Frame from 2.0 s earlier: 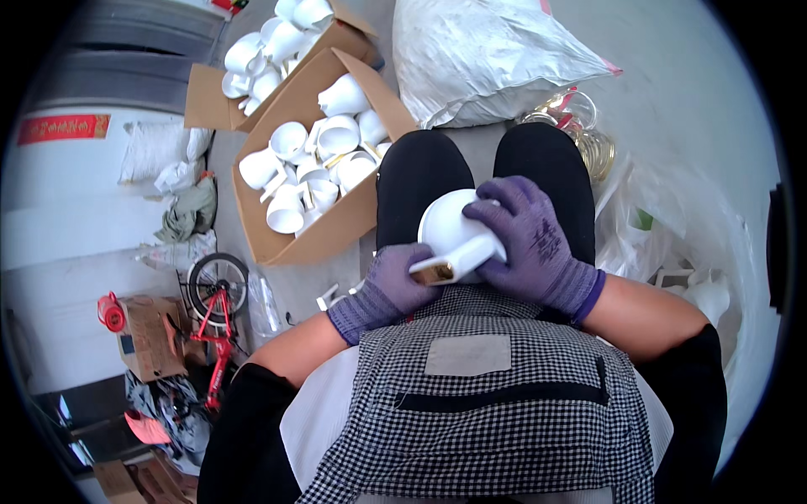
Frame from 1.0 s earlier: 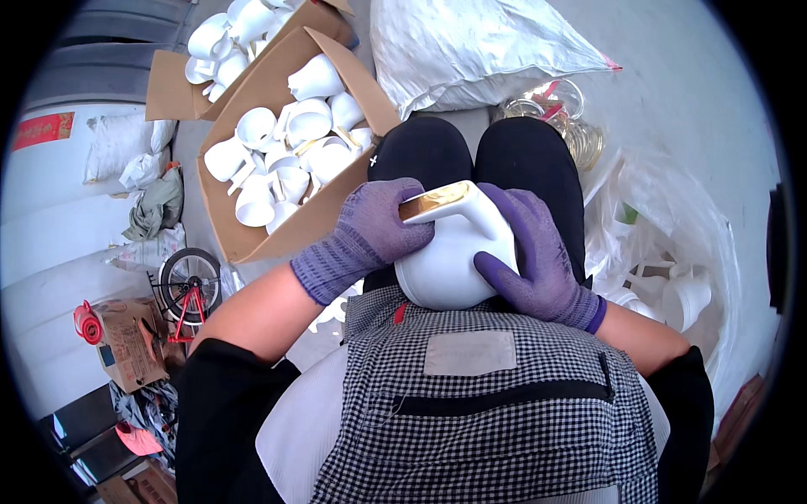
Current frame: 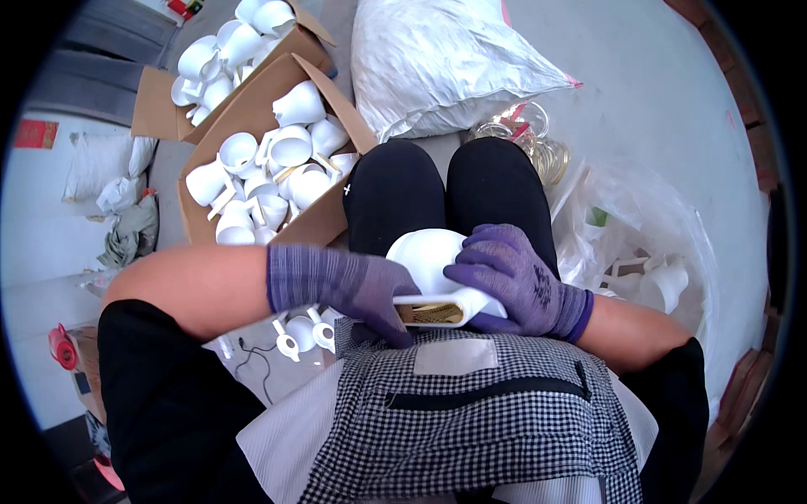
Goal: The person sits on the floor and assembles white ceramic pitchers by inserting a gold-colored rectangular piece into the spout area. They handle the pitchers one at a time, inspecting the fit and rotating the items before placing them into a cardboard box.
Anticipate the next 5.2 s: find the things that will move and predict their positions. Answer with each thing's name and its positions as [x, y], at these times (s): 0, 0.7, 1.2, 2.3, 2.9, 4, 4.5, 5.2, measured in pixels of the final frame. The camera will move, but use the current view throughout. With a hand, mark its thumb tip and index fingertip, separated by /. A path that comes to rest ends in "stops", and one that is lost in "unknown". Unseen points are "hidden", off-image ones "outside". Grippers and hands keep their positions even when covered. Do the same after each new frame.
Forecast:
white pitcher with gold-trimmed handle: [438, 275] [457, 241] [445, 243] [451, 246] [451, 246] [453, 299] [480, 283] [477, 255]
left hand: [405, 340]/[399, 316] [435, 216]/[421, 197] [427, 217]/[413, 199] [438, 211]/[421, 197] [454, 207]/[444, 186] [398, 298]/[464, 256] [456, 279]/[475, 211] [465, 241]/[440, 194]
right hand: [472, 317]/[451, 262] [480, 241]/[484, 195] [465, 243]/[469, 186] [437, 200]/[431, 125] [467, 215]/[471, 200] [536, 265]/[561, 220] [526, 357]/[528, 346] [503, 238]/[506, 216]

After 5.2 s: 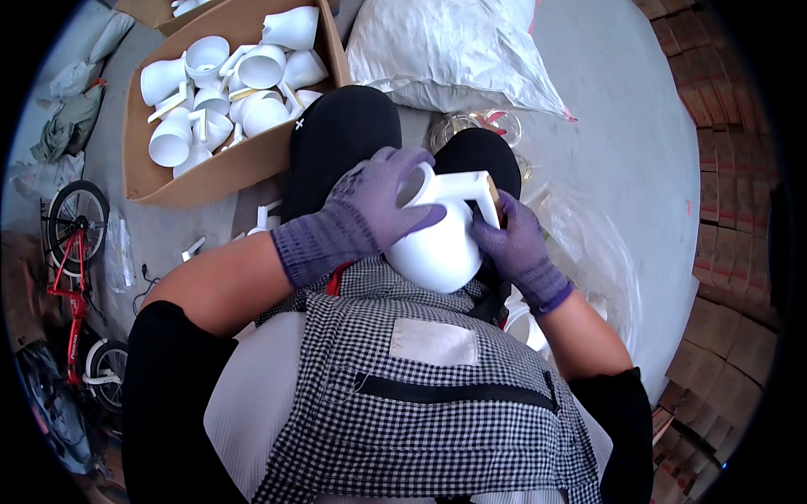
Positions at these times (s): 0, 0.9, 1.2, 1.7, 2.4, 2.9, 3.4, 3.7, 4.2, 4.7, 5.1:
white pitcher with gold-trimmed handle: [438, 233] [427, 220] [432, 203] [431, 228] [419, 206] [419, 207] [419, 208] [421, 209] [433, 213] [470, 249] [452, 239]
left hand: [435, 215]/[421, 161] [424, 205]/[413, 150] [428, 177]/[404, 137] [407, 228]/[403, 160] [406, 196]/[402, 144] [405, 196]/[403, 143] [405, 199]/[402, 144] [407, 200]/[404, 145] [421, 213]/[416, 152] [438, 247]/[450, 183] [424, 248]/[434, 193]
right hand: [468, 225]/[474, 205] [461, 219]/[471, 198] [461, 182]/[473, 168] [461, 226]/[479, 201] [445, 206]/[460, 179] [446, 205]/[461, 180] [446, 206]/[461, 181] [447, 208]/[462, 181] [463, 213]/[480, 186] [515, 264]/[512, 225] [481, 260]/[489, 224]

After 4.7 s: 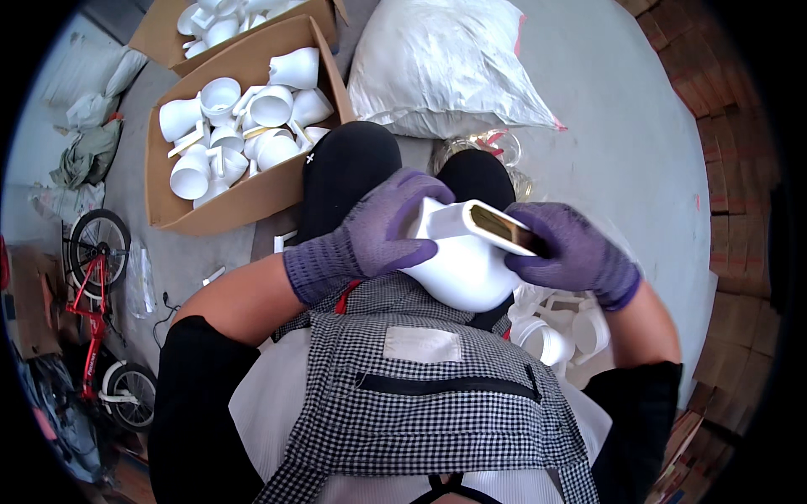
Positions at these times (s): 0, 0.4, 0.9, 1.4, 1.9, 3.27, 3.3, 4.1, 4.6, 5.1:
white pitcher with gold-trimmed handle: [464, 256] [449, 250] [443, 246] [437, 237] [436, 248] [438, 277] [439, 276] [448, 258] [422, 226] [417, 218]
left hand: [433, 255]/[442, 198] [421, 258]/[430, 209] [421, 260]/[436, 211] [424, 213]/[432, 181] [397, 206]/[433, 178] [382, 274]/[384, 246] [382, 275]/[384, 246] [384, 279]/[417, 238] [386, 215]/[394, 177] [382, 194]/[382, 159]
right hand: [509, 267]/[503, 231] [478, 268]/[483, 233] [457, 279]/[454, 216] [470, 232]/[477, 213] [597, 232]/[522, 212] [503, 354]/[485, 297] [506, 353]/[488, 297] [567, 302]/[528, 255] [545, 258]/[551, 186] [441, 217]/[467, 173]

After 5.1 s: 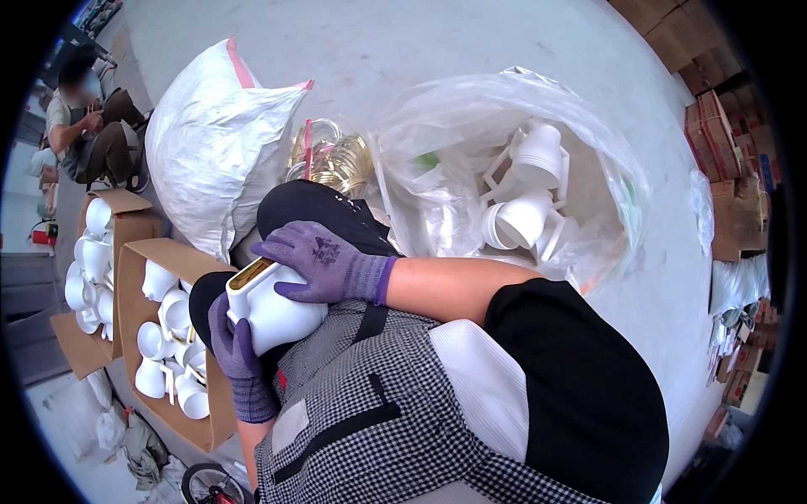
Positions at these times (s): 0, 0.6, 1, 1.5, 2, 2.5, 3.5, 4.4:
white pitcher with gold-trimmed handle: [277, 306] [287, 300] stops
left hand: [244, 322]/[227, 296] [270, 309]/[249, 282] [272, 303]/[250, 277] stops
right hand: [282, 291]/[259, 246] [300, 279]/[274, 239] [302, 274]/[278, 234] stops

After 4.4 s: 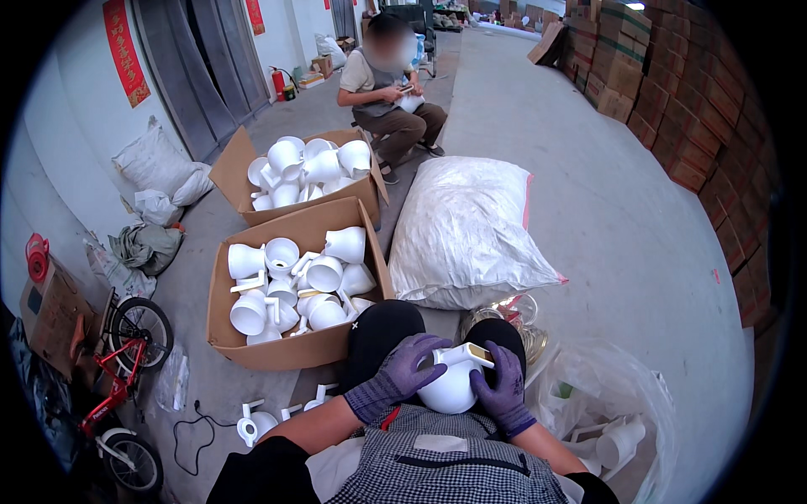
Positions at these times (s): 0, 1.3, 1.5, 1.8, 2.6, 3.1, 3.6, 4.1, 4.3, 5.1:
white pitcher with gold-trimmed handle: [450, 379] [447, 372] [449, 370] [452, 370] [450, 376] [450, 377] [451, 374] [455, 388] [451, 391] [446, 395]
left hand: [443, 370]/[447, 342] [427, 358]/[430, 334] [427, 357]/[429, 332] [434, 359]/[435, 334] [440, 370]/[445, 342] [440, 370]/[445, 341] [442, 369]/[445, 341] [435, 408]/[451, 368] [436, 421]/[456, 380] [423, 430]/[443, 388]

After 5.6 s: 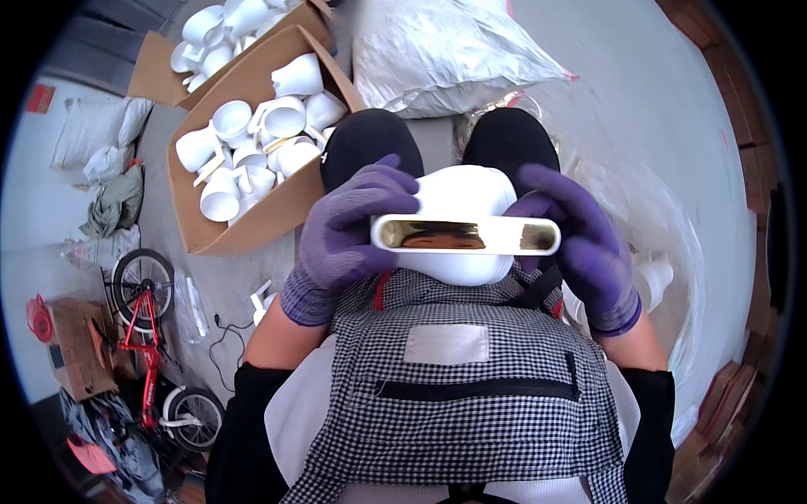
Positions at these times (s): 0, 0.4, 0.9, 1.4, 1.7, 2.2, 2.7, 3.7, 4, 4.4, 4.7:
white pitcher with gold-trimmed handle: [456, 227] [444, 231] [494, 217] [468, 229] [464, 223] [456, 211] [447, 205] [448, 214] [440, 207] stops
left hand: [401, 268]/[411, 214] [391, 261]/[391, 224] [468, 263]/[490, 192] [442, 270]/[455, 202] [421, 253]/[434, 189] [418, 233]/[422, 180] [416, 234]/[412, 182] [404, 202]/[406, 189] [392, 217]/[373, 164] [397, 222]/[382, 159] [402, 224]/[387, 162]
right hand: [560, 243]/[520, 190] [537, 250]/[500, 270] [546, 245]/[543, 174] [512, 272]/[515, 233] [502, 240]/[500, 191] [491, 229]/[483, 179] [484, 223]/[486, 172] [466, 191]/[461, 165] [457, 193]/[454, 171] stops

